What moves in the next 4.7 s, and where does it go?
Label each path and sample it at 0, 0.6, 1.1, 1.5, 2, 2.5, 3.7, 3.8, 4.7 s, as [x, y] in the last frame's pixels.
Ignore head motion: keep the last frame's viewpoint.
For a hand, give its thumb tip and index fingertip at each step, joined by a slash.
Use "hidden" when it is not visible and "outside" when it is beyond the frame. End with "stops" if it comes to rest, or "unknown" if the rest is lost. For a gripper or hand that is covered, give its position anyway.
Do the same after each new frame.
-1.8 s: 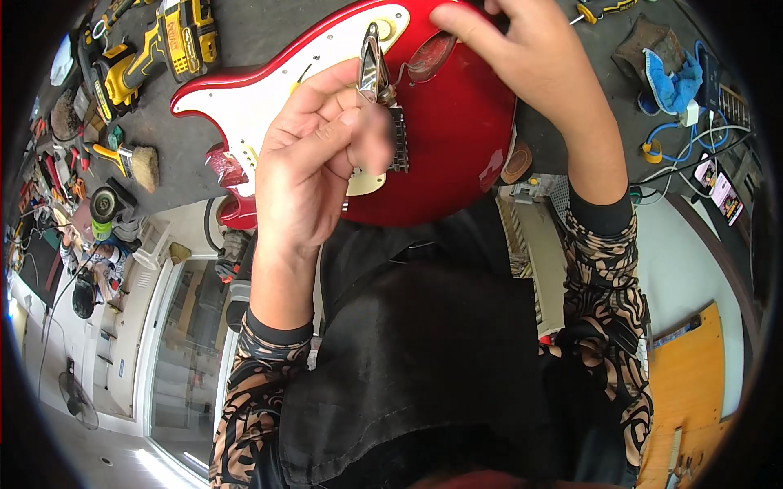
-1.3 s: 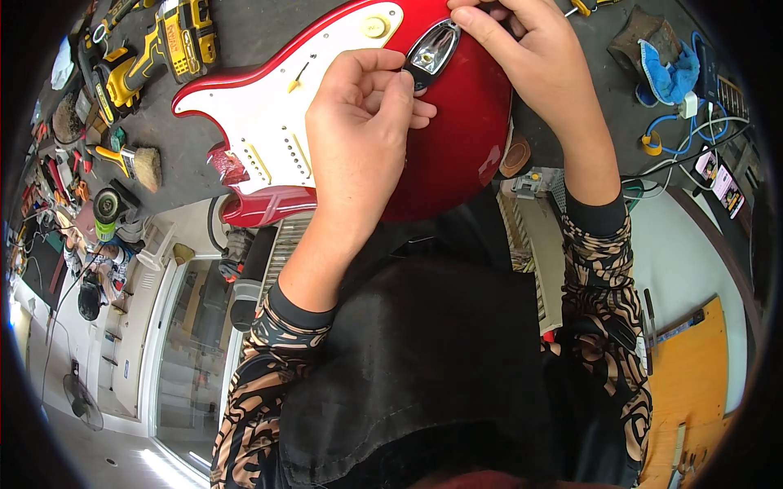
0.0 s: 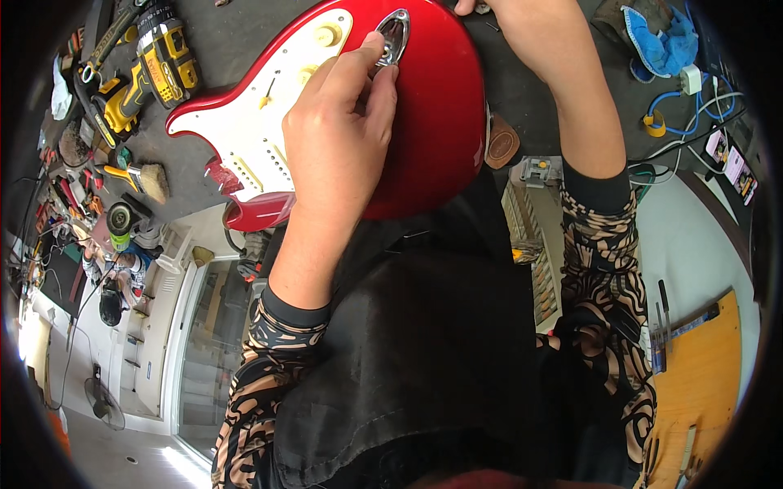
chrome output jack plate: [393, 38] [389, 48] [405, 73] [355, 111] [318, 105] [336, 81] outside [353, 6] hidden
red electric guitar body: [394, 122] [394, 122] [394, 122] [394, 122] [394, 122] [394, 122] [394, 122] [394, 122] [331, 130]
left hand: [386, 73]/[378, 48] [393, 79]/[364, 54] [383, 80]/[382, 65] [339, 108]/[327, 97] [314, 99]/[294, 87] [304, 78]/[311, 59] outside outside outside
right hand: outside [427, 34]/[416, 10] [434, 72]/[429, 54] [429, 117]/[423, 100] [375, 101]/[358, 70] [383, 80]/[361, 51] [417, 123]/[379, 86] [433, 104]/[395, 65] [436, 76]/[418, 25]

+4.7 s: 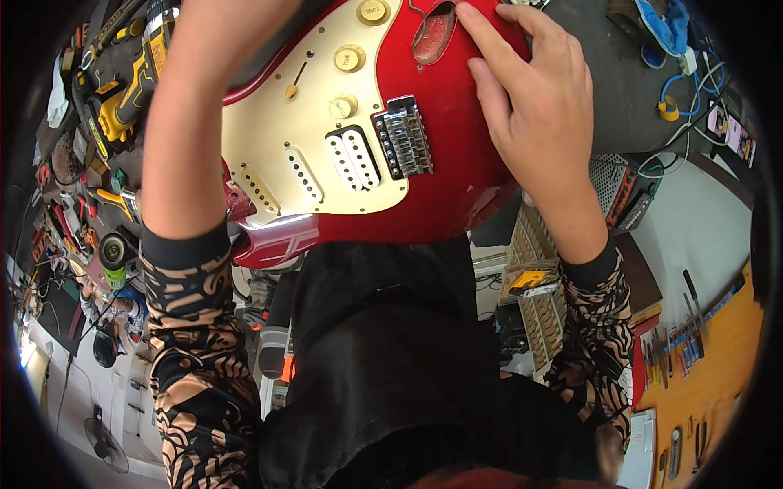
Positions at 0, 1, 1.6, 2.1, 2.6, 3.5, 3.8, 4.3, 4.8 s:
red electric guitar body: [373, 128] [384, 121] [386, 116] [381, 110] [376, 109] [384, 98] [374, 108] [344, 120] [379, 101]
left hand: outside [404, 21]/outside [401, 22]/outside [407, 16]/outside [412, 17]/outside [399, 35]/[432, 0] [417, 42]/[431, 4] stops
right hand: [491, 67]/[476, 11] [483, 40]/outside outside outside [500, 22]/[497, 17] [492, 0]/outside outside outside outside

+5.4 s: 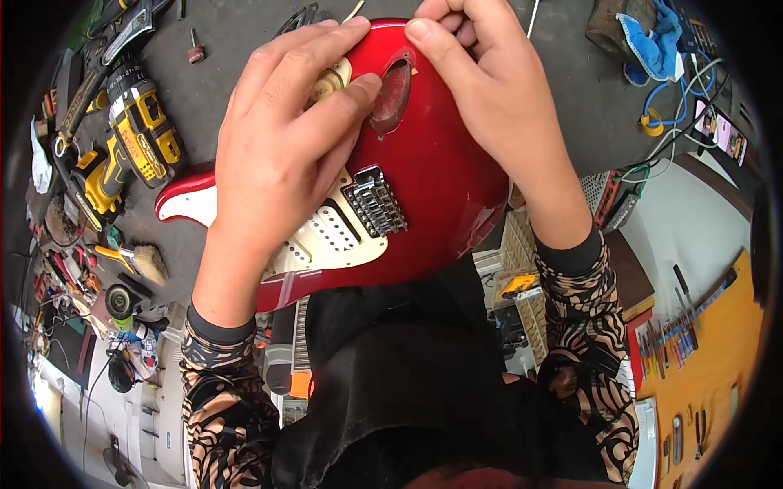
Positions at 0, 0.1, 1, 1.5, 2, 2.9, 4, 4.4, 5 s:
red electric guitar body: [357, 177] [360, 178] [335, 206] [328, 210] [330, 217] [403, 197] [356, 199] stops
black and yellow screwdriver: [535, 15] [535, 15] [535, 15] [535, 15] [535, 15] [535, 15] outside [433, 48] [272, 174]
left hand: [351, 111]/[371, 79] [349, 111]/[366, 80] [295, 198]/[302, 188] [326, 232]/[343, 213] [345, 225]/[358, 207] [376, 149]/[380, 141] [319, 185]/[309, 185] [408, 82]/[393, 31] [324, 146]/[269, 115]
right hand: [418, 50]/[432, 22] [414, 51]/[427, 20] [406, 117]/[427, 66] [426, 137]/[396, 132] [426, 135]/[403, 133] [476, 113]/[477, 101] [530, 10]/[543, 33] [453, 76]/[453, 81] [200, 90]/[185, 94]

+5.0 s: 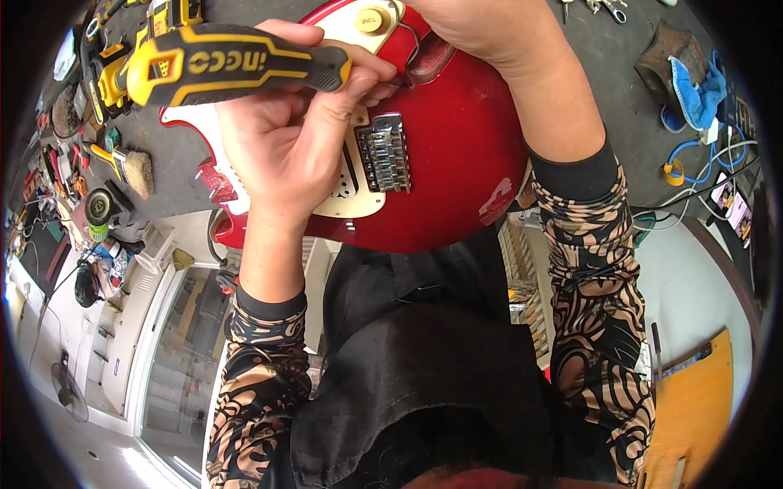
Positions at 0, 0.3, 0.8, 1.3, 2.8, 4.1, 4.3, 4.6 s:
black and yellow screwdriver: [300, 66] [327, 68] [349, 30] [324, 14] [356, 182] [416, 84] [417, 81] [430, 80]
left hand: [358, 70]/[315, 21] [373, 71]/[349, 38] [377, 51]/[373, 46] [353, 28]/[347, 19] [416, 141]/[360, 165] [469, 57]/[427, 20] [469, 51]/[416, 18] [470, 33]/[470, 14]
right hand: outside outside outside outside [429, 128]/[429, 105] [462, 88]/[468, 41] stops

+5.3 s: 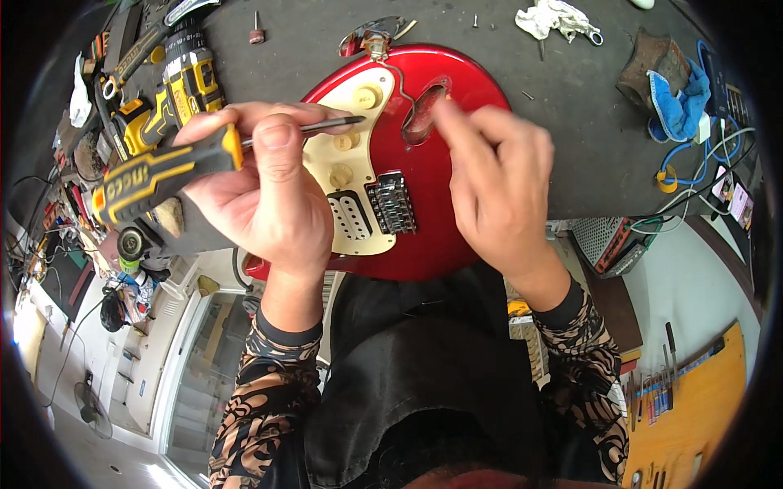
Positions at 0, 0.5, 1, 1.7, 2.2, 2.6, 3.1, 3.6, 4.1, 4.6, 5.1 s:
red electric guitar body: [373, 177] [373, 177] [373, 177] [373, 177] [373, 177] [373, 177] [373, 177] [373, 177] [349, 182] [345, 171] [307, 186]
black and yellow screwdriver: [220, 149] [208, 176] [392, 214] [561, 63] [563, 72] stops
left hand: [255, 132]/[225, 103] [228, 186]/[216, 138] [373, 236]/[387, 181] [418, 315]/[418, 299] [417, 297]/[419, 284] [414, 287]/[415, 271] [384, 301]/[385, 284] [391, 309]/[393, 293] [326, 299]/[327, 288] [299, 246]/[263, 216] [267, 243]/[234, 216]
right hand: [461, 156]/[441, 107] [463, 144]/[448, 92] [463, 215]/[446, 161] [575, 90]/[599, 54] [586, 141]/[622, 115] [636, 121]/[659, 104] [627, 77]/[627, 79] [476, 108]/[455, 57] [496, 143]/[482, 93] [524, 160]/[532, 116] [485, 170]/[494, 128]

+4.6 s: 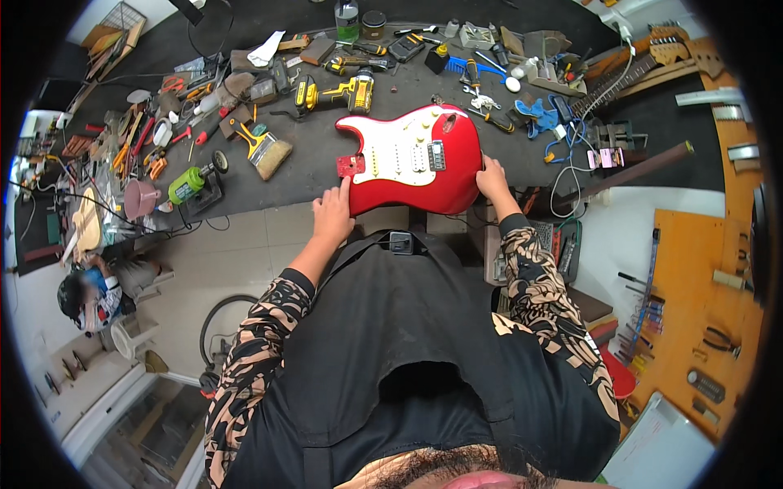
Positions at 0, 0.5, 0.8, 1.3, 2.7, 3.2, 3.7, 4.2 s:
red electric guitar body: [414, 155] [399, 153] [396, 152] [442, 125] stops
thin grey metal blade: hidden hidden hidden hidden [544, 72] [473, 110] [448, 109] [444, 109]
left hand: [353, 221]/[350, 179] [331, 212]/[333, 171] [318, 212]/[323, 172] [392, 215]/[393, 179] [430, 204]/[431, 181] [446, 107]/[445, 104] stops
right hand: [486, 172]/[487, 155] [469, 175]/[471, 160] [469, 171]/[472, 158] [578, 87]/[582, 86] [543, 68]/[543, 69] [483, 106]/[480, 105] [451, 108]/[448, 109] [447, 106]/[444, 107]

